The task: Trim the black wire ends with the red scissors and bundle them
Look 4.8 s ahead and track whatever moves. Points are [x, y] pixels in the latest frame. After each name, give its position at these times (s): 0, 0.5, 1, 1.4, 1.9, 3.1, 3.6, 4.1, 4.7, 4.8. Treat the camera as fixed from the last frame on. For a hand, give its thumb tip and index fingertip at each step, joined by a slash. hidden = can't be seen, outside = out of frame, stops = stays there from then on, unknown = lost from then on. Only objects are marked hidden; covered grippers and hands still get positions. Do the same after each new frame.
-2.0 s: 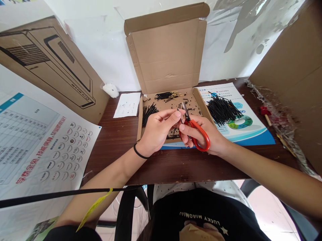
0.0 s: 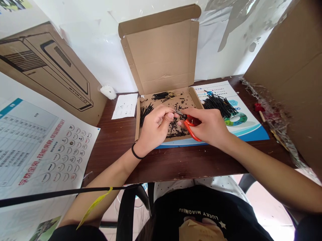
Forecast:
right hand: [177, 122]/[179, 117] [179, 122]/[179, 117] [181, 117]/[184, 117] [178, 122]/[180, 117] [179, 122]/[182, 120] [178, 120]/[185, 122] [179, 122]/[181, 119] [180, 120]/[189, 123] [178, 123]/[187, 125] [178, 122]/[190, 126]

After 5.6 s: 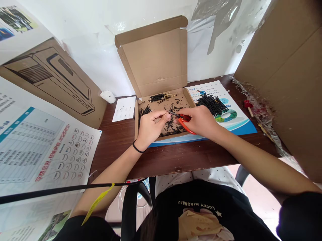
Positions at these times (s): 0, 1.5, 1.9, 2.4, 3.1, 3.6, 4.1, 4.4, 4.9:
short black wire: [163, 116] [164, 110] [169, 113] [169, 118] [169, 122] [169, 119] [156, 111] [163, 113] [171, 117]
left hand: [173, 115]/[171, 118] [163, 113]/[161, 124] [169, 115]/[171, 115] [171, 114]/[172, 117] [170, 114]/[173, 116] [169, 113]/[172, 114] [154, 101]/[155, 108] [165, 111]/[168, 117] [170, 118]/[170, 120]
right hand: [172, 121]/[178, 120] [170, 120]/[176, 118] [169, 122]/[176, 123] [168, 125]/[175, 125] [168, 127]/[176, 127] [169, 124]/[175, 125] [178, 118]/[177, 104] [182, 118]/[175, 107] [172, 117]/[176, 124]

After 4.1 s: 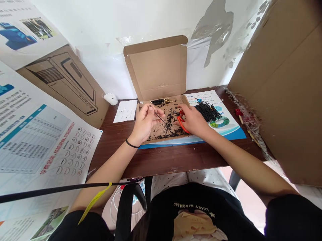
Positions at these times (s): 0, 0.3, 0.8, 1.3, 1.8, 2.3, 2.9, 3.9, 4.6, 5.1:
red-handled scissors: [181, 118] [176, 123] stops
short black wire: [157, 114] [163, 117] [170, 120] [171, 123] [169, 115] [169, 118] [167, 121] stops
left hand: [156, 105]/[156, 112] [165, 115]/[167, 120] [169, 122]/[169, 123] [168, 123]/[169, 129] [170, 115]/[172, 119] [167, 120]/[169, 115] [168, 127]/[165, 131] [170, 127]/[167, 131] [169, 122]/[168, 120] [172, 122]/[169, 122]
right hand: [176, 122]/[176, 109] [180, 122]/[174, 112] [171, 121]/[174, 127] [176, 122]/[176, 127] [170, 116]/[167, 120] [172, 118]/[174, 123] [172, 127]/[174, 131] [174, 126]/[175, 130] [174, 120]/[172, 124] [172, 123]/[172, 125]

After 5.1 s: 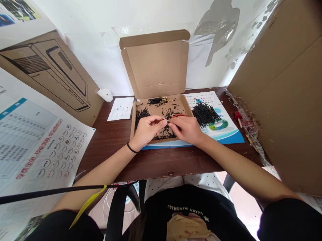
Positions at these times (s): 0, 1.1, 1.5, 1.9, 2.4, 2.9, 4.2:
red-handled scissors: [176, 118] [176, 118] [174, 124] [174, 123] [176, 116] [172, 125] [176, 124]
short black wire: [167, 121] [166, 122] [160, 122] [154, 118] [155, 117] [158, 119] [160, 127]
left hand: [170, 123]/[166, 123] [167, 120]/[167, 122] [161, 116]/[161, 118] [161, 116]/[159, 118] [159, 114]/[158, 118] [163, 118]/[163, 120] [162, 115]/[163, 118]
right hand: [170, 125]/[169, 126] [165, 126]/[168, 128] [173, 122]/[173, 117] [178, 121]/[174, 117] [173, 121]/[169, 111] [164, 127]/[169, 123] [167, 122]/[173, 121]

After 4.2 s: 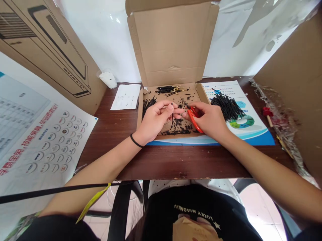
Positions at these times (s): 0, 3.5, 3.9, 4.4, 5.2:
red-handled scissors: [192, 116] [195, 120] [188, 118] [195, 101] [194, 112]
short black wire: hidden hidden hidden [161, 115] [177, 116]
left hand: [176, 104]/[177, 108] [146, 92]/[147, 94] [160, 116]/[156, 118] [157, 116]/[156, 120] [171, 112]/[169, 113]
right hand: [180, 114]/[186, 113] [198, 119]/[204, 119] [194, 119]/[188, 114] [195, 105]/[189, 85] [177, 116]/[183, 108]

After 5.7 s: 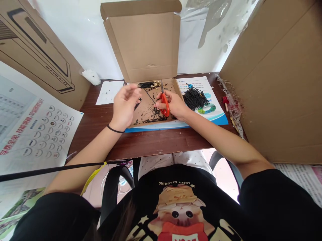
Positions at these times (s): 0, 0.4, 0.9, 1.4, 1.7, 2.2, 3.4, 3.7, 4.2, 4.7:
red-handled scissors: [164, 101] [160, 105] [162, 104] [159, 109] [158, 110] [160, 111] [161, 109] [160, 110] [161, 110] [161, 103]
short black wire: [151, 98] [147, 102] [143, 101] [144, 103] [144, 103] [146, 104] [145, 102] [145, 103] [148, 104] [149, 108]
left hand: [140, 90]/[140, 89] [146, 94]/[147, 99] [148, 99]/[148, 104] [149, 100]/[149, 105] [149, 101]/[150, 105] [151, 102]/[151, 106] [150, 101]/[151, 102] [150, 101]/[151, 104] [152, 102]/[152, 105] [147, 96]/[149, 100]
right hand: [153, 107]/[158, 99] [150, 111]/[153, 103] [153, 105]/[153, 100] [151, 109]/[156, 107] [151, 110]/[156, 109] [151, 109]/[157, 111] [150, 108]/[159, 111] [150, 110]/[158, 110] [153, 108]/[160, 111] [148, 104]/[153, 102]

